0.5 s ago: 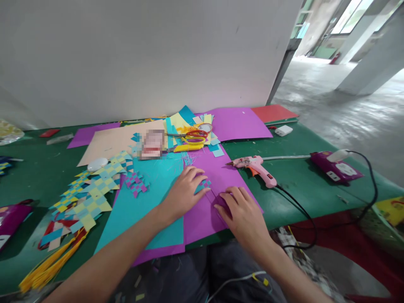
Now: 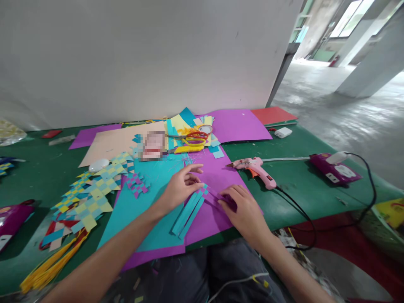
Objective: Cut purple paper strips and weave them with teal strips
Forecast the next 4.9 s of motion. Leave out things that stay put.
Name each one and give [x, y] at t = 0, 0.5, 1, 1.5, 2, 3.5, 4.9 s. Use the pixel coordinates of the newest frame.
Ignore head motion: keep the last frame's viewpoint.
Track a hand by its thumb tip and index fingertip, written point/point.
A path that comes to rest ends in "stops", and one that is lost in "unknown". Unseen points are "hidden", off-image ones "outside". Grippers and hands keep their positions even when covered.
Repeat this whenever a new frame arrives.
left hand: [205, 184]/[204, 167] [210, 190]/[211, 175] [207, 191]/[211, 173] [206, 185]/[208, 169] [205, 188]/[209, 169] [205, 196]/[212, 180] [207, 191]/[194, 199]
right hand: [220, 200]/[219, 196] [210, 192]/[210, 199] [209, 194]/[213, 205] [213, 191]/[231, 197] [214, 191]/[230, 197] [214, 194]/[221, 202] [214, 194]/[229, 200]

